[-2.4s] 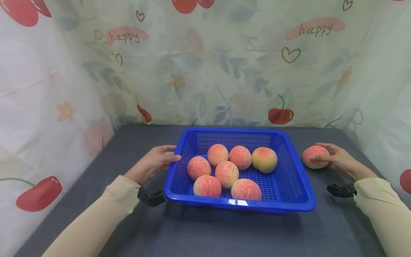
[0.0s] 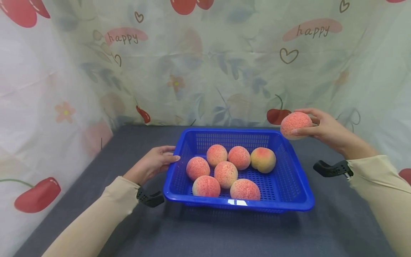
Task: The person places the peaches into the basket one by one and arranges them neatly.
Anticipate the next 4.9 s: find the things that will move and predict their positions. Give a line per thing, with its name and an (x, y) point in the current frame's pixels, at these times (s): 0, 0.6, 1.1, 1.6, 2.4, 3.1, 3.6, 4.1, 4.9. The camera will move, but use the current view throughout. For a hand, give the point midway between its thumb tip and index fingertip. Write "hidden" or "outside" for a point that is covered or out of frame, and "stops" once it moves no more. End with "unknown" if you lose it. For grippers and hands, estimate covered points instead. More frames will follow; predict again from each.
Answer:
pink speckled peach: (296, 126) (275, 135) (262, 152) (259, 165) (259, 170) (257, 170) stops
right hand: (290, 121) (269, 130) (255, 149) (252, 163) (255, 169) (256, 168) (252, 168) stops

